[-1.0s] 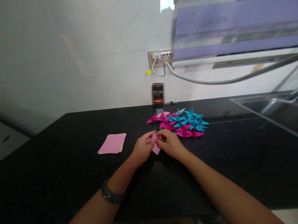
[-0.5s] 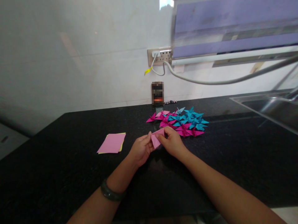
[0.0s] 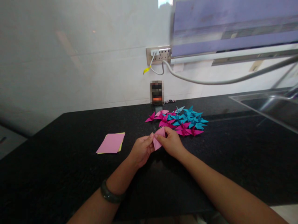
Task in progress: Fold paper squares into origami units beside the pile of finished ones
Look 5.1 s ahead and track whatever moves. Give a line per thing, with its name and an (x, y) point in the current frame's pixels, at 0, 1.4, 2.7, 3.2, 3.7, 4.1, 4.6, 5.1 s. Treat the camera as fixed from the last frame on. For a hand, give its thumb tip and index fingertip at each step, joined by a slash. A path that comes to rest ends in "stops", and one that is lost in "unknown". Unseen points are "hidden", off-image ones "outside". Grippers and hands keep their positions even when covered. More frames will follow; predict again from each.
light pink folded paper: (159, 138) (157, 138) (152, 137) (152, 136) (155, 147) (150, 135) (155, 135) (156, 137)
left hand: (154, 134)/(159, 138) (155, 135)/(158, 133) (152, 133)/(152, 136) (153, 133)/(153, 138) (156, 137)/(155, 138) (148, 130)/(145, 134) (158, 139)/(157, 141) (158, 141)/(156, 146)
right hand: (156, 135)/(158, 136) (158, 135)/(157, 132) (157, 131)/(154, 133) (152, 136)/(156, 138) (155, 144)/(160, 145) (153, 140)/(157, 141) (157, 135)/(156, 135) (156, 136)/(158, 135)

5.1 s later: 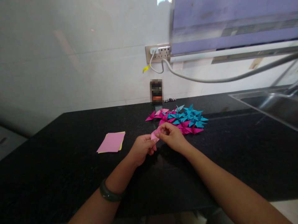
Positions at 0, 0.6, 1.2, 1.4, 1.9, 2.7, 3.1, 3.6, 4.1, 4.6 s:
left hand: (159, 139)/(157, 144) (159, 141)/(156, 145) (159, 140)/(157, 143) (159, 140)/(158, 143) (161, 142)/(158, 136) (150, 129)/(154, 137) (153, 132)/(155, 136) (154, 133)/(156, 137) (155, 134)/(155, 139) (155, 136)/(156, 140)
right hand: (157, 134)/(159, 133) (159, 132)/(157, 132) (159, 130)/(155, 130) (160, 128)/(156, 131) (155, 133)/(157, 132) (154, 132)/(153, 134) (154, 133)/(150, 134) (154, 135)/(151, 131) (153, 136)/(152, 133) (155, 131)/(157, 137)

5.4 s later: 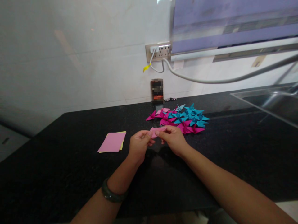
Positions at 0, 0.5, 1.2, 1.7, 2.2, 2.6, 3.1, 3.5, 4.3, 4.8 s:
light pink folded paper: (155, 133) (151, 133) (155, 133) (155, 132) (155, 133) (156, 132) (154, 133) (157, 134) (157, 135) (154, 139)
left hand: (153, 131)/(151, 133) (152, 131)/(155, 133) (158, 137)/(160, 132) (156, 137)/(160, 132) (155, 138)/(159, 131) (155, 138)/(159, 131) (155, 135)/(158, 133) (160, 138)/(161, 139) (156, 134)/(162, 135) (156, 134)/(161, 132)
right hand: (156, 131)/(157, 133) (159, 136)/(152, 135) (161, 129)/(157, 128) (159, 130)/(156, 123) (160, 129)/(157, 128) (160, 130)/(159, 131) (160, 133)/(158, 134) (159, 134)/(158, 135) (159, 135)/(157, 135) (156, 143)/(150, 142)

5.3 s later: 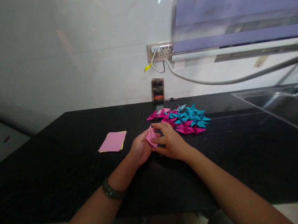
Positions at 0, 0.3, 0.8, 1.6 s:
light pink folded paper: (152, 137) (153, 138) (160, 136) (159, 139)
left hand: (149, 129)/(157, 129) (151, 130)/(157, 130) (155, 132)/(158, 133) (159, 137)/(164, 141)
right hand: (154, 149)/(152, 143) (156, 139)/(155, 141) (158, 132)/(161, 135) (159, 135)/(157, 136)

